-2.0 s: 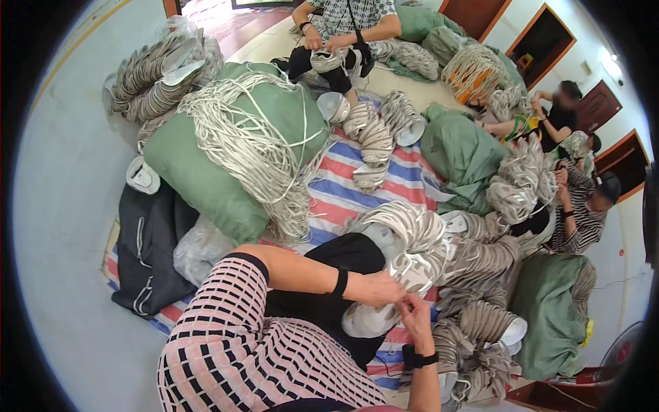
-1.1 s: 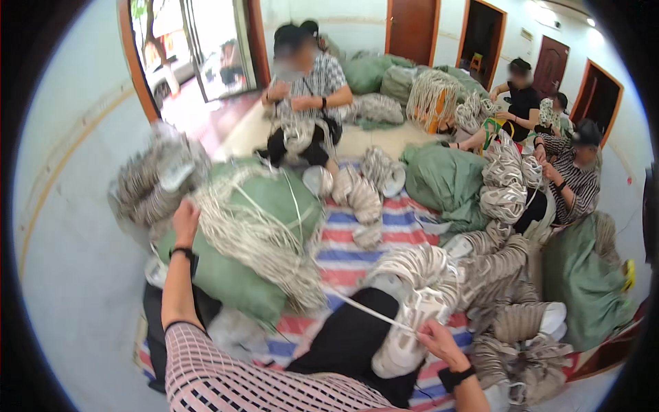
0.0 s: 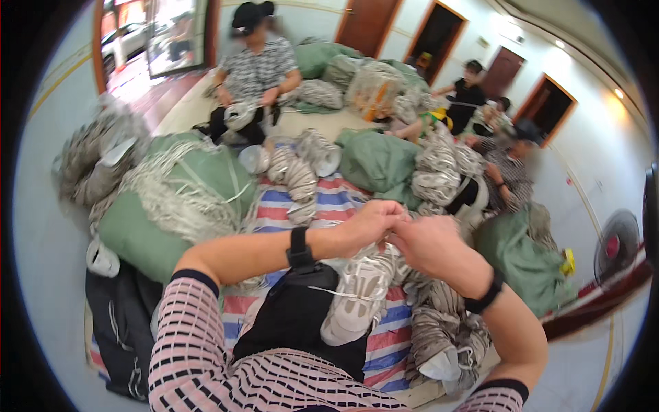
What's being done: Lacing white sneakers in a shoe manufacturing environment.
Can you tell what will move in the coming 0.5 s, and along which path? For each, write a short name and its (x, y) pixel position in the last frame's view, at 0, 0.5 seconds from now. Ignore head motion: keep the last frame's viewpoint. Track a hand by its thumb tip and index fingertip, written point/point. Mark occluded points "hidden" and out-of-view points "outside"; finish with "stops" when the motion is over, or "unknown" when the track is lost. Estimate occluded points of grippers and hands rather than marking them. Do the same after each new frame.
white shoelace: (362, 278) (348, 264)
left hand: (403, 212)/(405, 221) (337, 187)/(336, 193)
right hand: (393, 238)/(407, 238) (434, 220)/(430, 219)

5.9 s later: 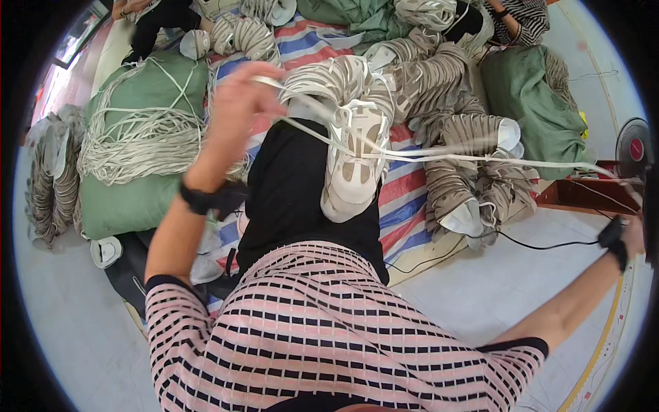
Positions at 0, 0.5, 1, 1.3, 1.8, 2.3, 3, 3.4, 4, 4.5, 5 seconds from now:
white shoelace: (371, 156) (315, 154) (291, 176) (302, 186) (315, 155) (338, 159) (336, 161) (343, 155) (338, 162) (339, 161) (364, 147)
left hand: (265, 88)/(280, 72) (260, 151)/(270, 154) (222, 185)/(231, 185) (222, 198)/(226, 198) (336, 195)/(335, 195) (329, 155)/(328, 153) (333, 160)/(333, 169) (338, 157)/(336, 130) (334, 164)/(335, 149) (337, 164)/(334, 148) (343, 163)/(335, 148)

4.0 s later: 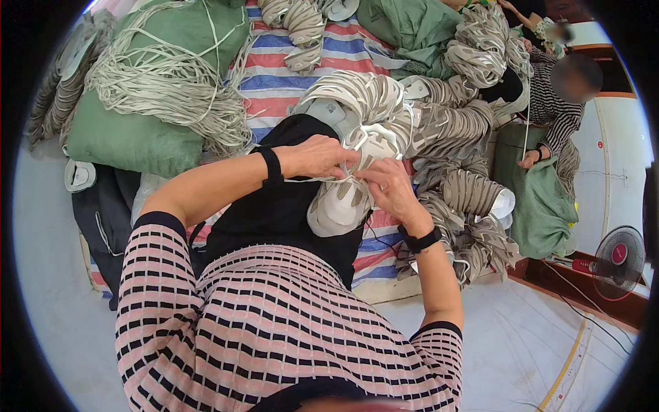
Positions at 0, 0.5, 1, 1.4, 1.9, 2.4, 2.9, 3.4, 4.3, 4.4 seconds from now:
white shoelace: (345, 177) (346, 176) (374, 172) (353, 178) (374, 165) (381, 167) (366, 192) (382, 192) (382, 198) (376, 193)
white and beige sneaker upper: (350, 183) (352, 183) (359, 179) (355, 180) (363, 178) stops
left hand: (340, 178)/(347, 163) (343, 178)/(347, 162) (352, 180)/(349, 163) (336, 177)/(335, 179) (338, 157)/(345, 153) (342, 175)/(346, 169) (364, 185)/(367, 170) (355, 135)/(358, 130) (250, 89)/(253, 88) (276, 97)/(278, 97)
right hand: (371, 185)/(361, 177) (357, 175)/(356, 171) (469, 166)/(473, 160) (372, 175)/(378, 165) (448, 147)/(449, 141) (513, 145)/(516, 145) (374, 209)/(362, 230) (449, 239)/(449, 234) (478, 315)/(481, 313) (476, 296)/(480, 293)

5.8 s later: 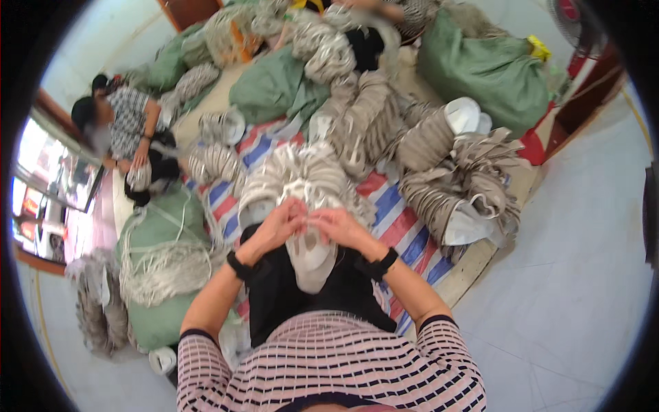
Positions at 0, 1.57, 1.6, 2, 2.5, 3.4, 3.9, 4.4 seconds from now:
white shoelace: (311, 222) (318, 236) (318, 237) (318, 233) (318, 228) (309, 228) (310, 233) (294, 218)
left hand: (304, 217)/(305, 211) (311, 241)/(311, 228) (311, 241)/(312, 228) (312, 240)/(316, 227) (312, 236)/(318, 221) (311, 227)/(315, 221) (313, 231)/(313, 222) (167, 168)/(164, 157)
right hand: (314, 220)/(310, 222) (327, 233)/(330, 232) (326, 234)/(329, 234) (325, 234)/(326, 240) (322, 231)/(324, 230) (318, 232)/(316, 218) (319, 232)/(320, 224) (322, 224)/(323, 220)

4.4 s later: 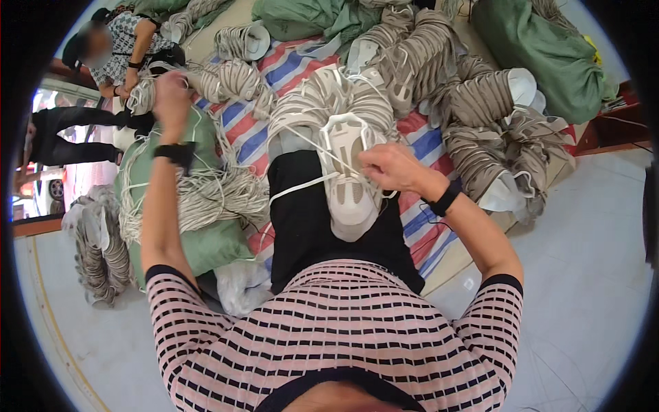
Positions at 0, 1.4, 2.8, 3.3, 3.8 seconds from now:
white shoelace: (329, 160) (354, 176) (353, 169) (335, 171) (322, 179)
left hand: (169, 100)/(166, 87) (338, 177)/(339, 168) (335, 164)/(335, 159) (290, 129)/(281, 129) (238, 100)/(252, 117)
right hand: (364, 171)/(365, 167) (382, 198)/(383, 193) (378, 167)/(373, 153) (375, 171)/(371, 163) (362, 168)/(358, 164)

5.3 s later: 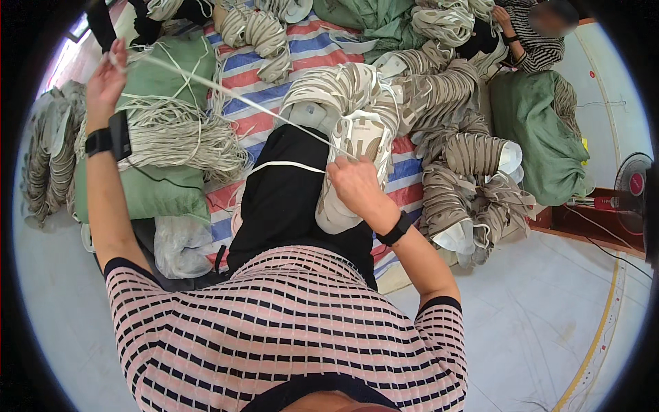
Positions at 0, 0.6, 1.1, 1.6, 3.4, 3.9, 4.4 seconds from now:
white shoelace: (299, 129) (309, 129) (240, 92) (296, 93) (331, 161) (340, 159) (334, 164)
right hand: (334, 176)/(336, 171) (380, 116)/(370, 116) (286, 234)/(299, 231) unknown

